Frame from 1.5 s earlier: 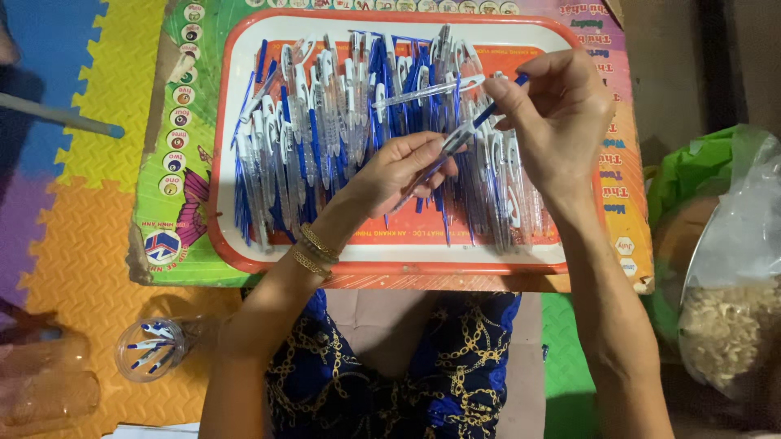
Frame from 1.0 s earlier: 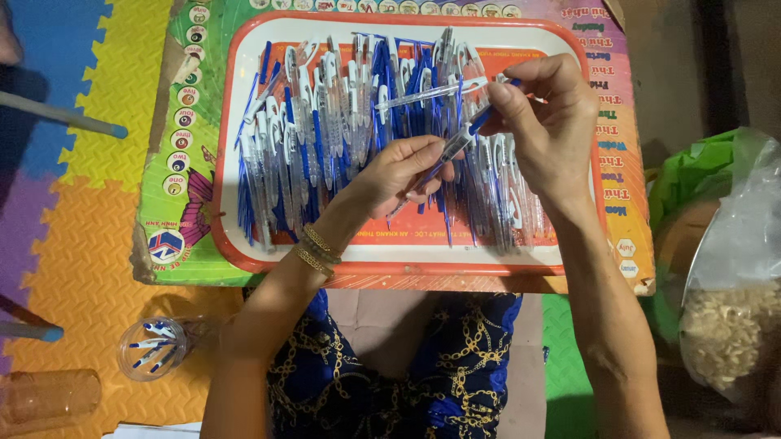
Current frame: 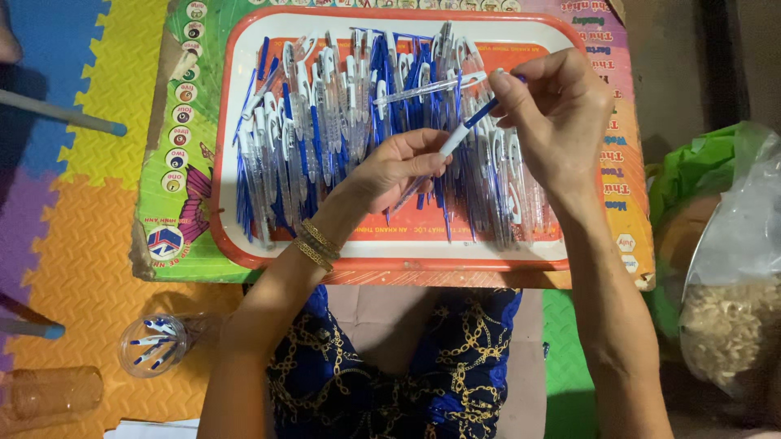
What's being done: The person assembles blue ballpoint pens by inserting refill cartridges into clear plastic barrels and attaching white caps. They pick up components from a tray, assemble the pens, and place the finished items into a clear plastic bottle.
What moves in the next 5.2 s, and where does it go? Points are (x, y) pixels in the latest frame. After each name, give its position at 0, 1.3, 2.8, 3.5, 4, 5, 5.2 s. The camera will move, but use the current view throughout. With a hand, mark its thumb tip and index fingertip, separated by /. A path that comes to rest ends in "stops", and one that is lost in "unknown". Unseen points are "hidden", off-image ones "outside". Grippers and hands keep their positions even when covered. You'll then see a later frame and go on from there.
clear pen barrel with white clip: (431, 166) (432, 174) (430, 167) (439, 154) (435, 162) (426, 156) (420, 154)
blue pen plunger: (491, 104) (475, 126) (463, 109) (455, 88) (457, 101) (441, 100) hidden
left hand: (442, 163)/(451, 145) (443, 157)/(457, 147) (439, 147)/(458, 135) (443, 123)/(461, 114) (446, 134)/(459, 125) (434, 120)/(444, 111) (432, 111)/(442, 101)
right hand: (496, 73)/(520, 83) (486, 100)/(482, 109) (451, 97)/(467, 90) (449, 71)/(459, 61) (447, 81)/(457, 65) (439, 88)/(435, 90) (438, 86)/(430, 107)

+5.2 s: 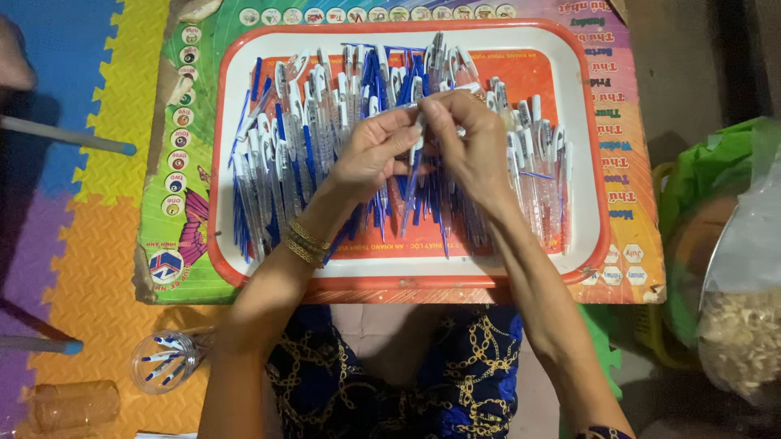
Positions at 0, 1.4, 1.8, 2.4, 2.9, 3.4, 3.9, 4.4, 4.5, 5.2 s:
clear pen barrel with white clip: (414, 171) (264, 121) (43, 348) hidden hidden hidden hidden hidden hidden hidden
clear pen barrel with white clip: hidden hidden hidden hidden hidden (362, 159) (339, 125) (315, 124) (314, 124) (320, 118)
left hand: (424, 127)/(435, 115) (254, 105)/(237, 69) (32, 343)/outside (99, 378)/(34, 395) (350, 170)/(346, 156) (367, 126)/(372, 118) (336, 107)/(313, 66) (292, 86)/(274, 62) (291, 86)/(273, 60) unknown
right hand: (426, 103)/(421, 123) (423, 111)/(424, 122) (460, 108)/(465, 117) (372, 192)/(378, 179) (389, 202)/(375, 177) (388, 211)/(381, 185) (360, 190)/(370, 184) (395, 180)/(394, 176) (396, 181)/(397, 180) (286, 336)/(270, 309)

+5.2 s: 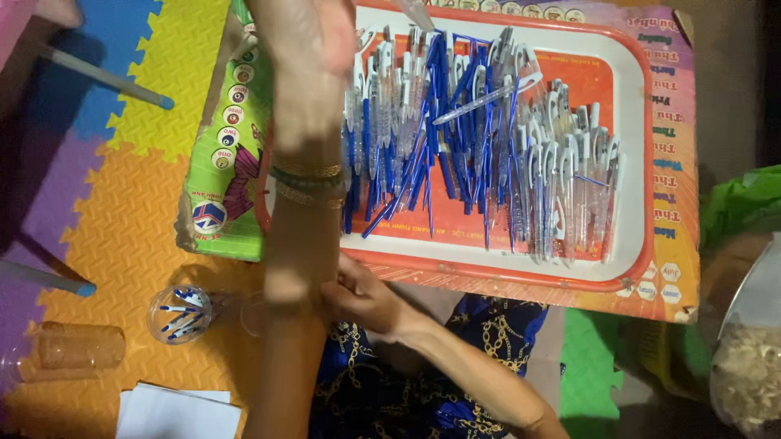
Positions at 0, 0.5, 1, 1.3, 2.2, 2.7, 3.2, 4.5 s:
clear pen barrel with white clip: (393, 88) (401, 83) (420, 105) (419, 134) (420, 138) (420, 142) (421, 152) (427, 150)
thin blue ink refill: hidden hidden hidden hidden hidden (574, 145) (568, 111) (591, 86)
right hand: (323, 296)/(309, 269) (498, 229)/(497, 221) (506, 223)/(510, 224) (521, 228)/(525, 210) (443, 219)/(444, 201) (521, 166)/(515, 155) (521, 124)/(523, 112) (570, 85)/(554, 92)

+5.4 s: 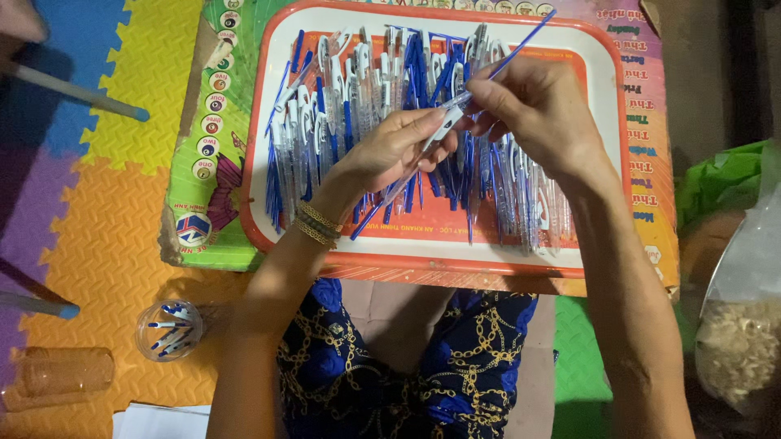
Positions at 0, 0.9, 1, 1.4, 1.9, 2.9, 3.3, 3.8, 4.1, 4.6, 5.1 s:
clear pen barrel with white clip: (421, 152) (403, 120) (403, 119) (407, 128) (409, 128) (429, 141) (429, 144) (433, 149) (433, 149) (434, 150) (434, 159)
blue pen plunger: hidden hidden hidden hidden (450, 144) (458, 140) (483, 121) (490, 99) (491, 80) (487, 84) (474, 91)
left hand: (441, 116)/(460, 130) (404, 80)/(417, 45) (401, 78)/(410, 43) (402, 86)/(414, 50) (409, 92)/(424, 55) (433, 115)/(449, 89) (434, 117)/(449, 93) (440, 125)/(460, 103) (442, 127)/(458, 105) (444, 132)/(458, 102) (445, 136)/(464, 111)
right hand: (472, 84)/(473, 86) (420, 184)/(424, 187) (413, 180)/(422, 179) (408, 183)/(423, 177) (455, 164)/(452, 163) (456, 153)/(449, 143) (467, 141)/(485, 114) (507, 83)/(506, 79) (515, 59)/(519, 60) (504, 58)/(510, 54) (473, 65)/(488, 61)

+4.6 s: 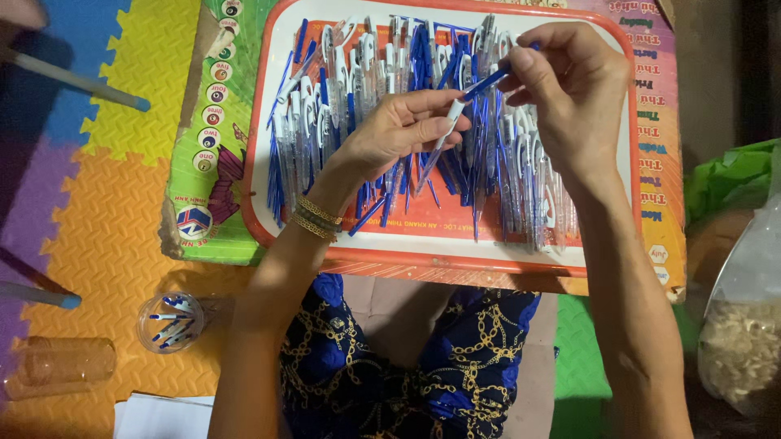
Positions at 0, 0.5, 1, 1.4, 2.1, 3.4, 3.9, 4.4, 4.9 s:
clear pen barrel with white clip: (439, 145) (440, 155) (440, 156) (443, 150) (432, 147) (277, 112) (115, 326) (132, 313) (146, 329)
blue pen plunger: (495, 77) (482, 85) (480, 91) (467, 101) hidden hidden (23, 300) (50, 294) (69, 295)
left hand: (450, 126)/(465, 96) (451, 131)/(471, 105) (451, 129)/(474, 113) (451, 133)/(473, 109) (444, 119)/(465, 97) (277, 115)/(236, 40) (87, 314)/(10, 288) (106, 307)/(18, 295) (145, 324)/(110, 292)
right hand: (515, 50)/(521, 46) (482, 58)/(498, 53) (481, 66)/(491, 56) (479, 69)/(477, 55) (463, 89)/(466, 82) (472, 139)/(468, 128) (478, 143)/(471, 137) (476, 141)/(469, 139) (457, 160)/(448, 152)

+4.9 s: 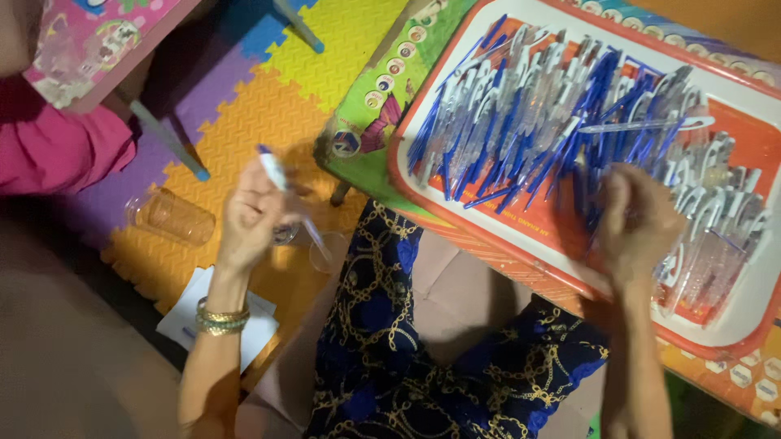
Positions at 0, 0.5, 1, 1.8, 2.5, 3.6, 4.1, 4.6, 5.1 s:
clear pen barrel with white clip: (294, 202) (454, 237) (482, 251) (524, 220) (532, 224) (564, 236) (560, 233) (584, 228) (588, 211)
blue pen plunger: (262, 150) (499, 198) (532, 212) (585, 182) (598, 184) hidden hidden hidden hidden
left hand: (296, 199)/(285, 162) (465, 225)/(482, 208) (494, 235)/(509, 225) (542, 202)/(557, 207) (549, 206)/(564, 200) (587, 221)/(598, 217) (591, 208)/(600, 206) (604, 211)/(611, 207) (616, 189)/(629, 185)
right hand: (618, 176)/(608, 166) (509, 205)/(503, 191) (540, 212)/(529, 206) (595, 176)/(590, 170) (603, 186)/(600, 176) (630, 187)/(631, 191) (634, 186)/(635, 183) (655, 179)/(647, 172) (683, 157)/(663, 167)

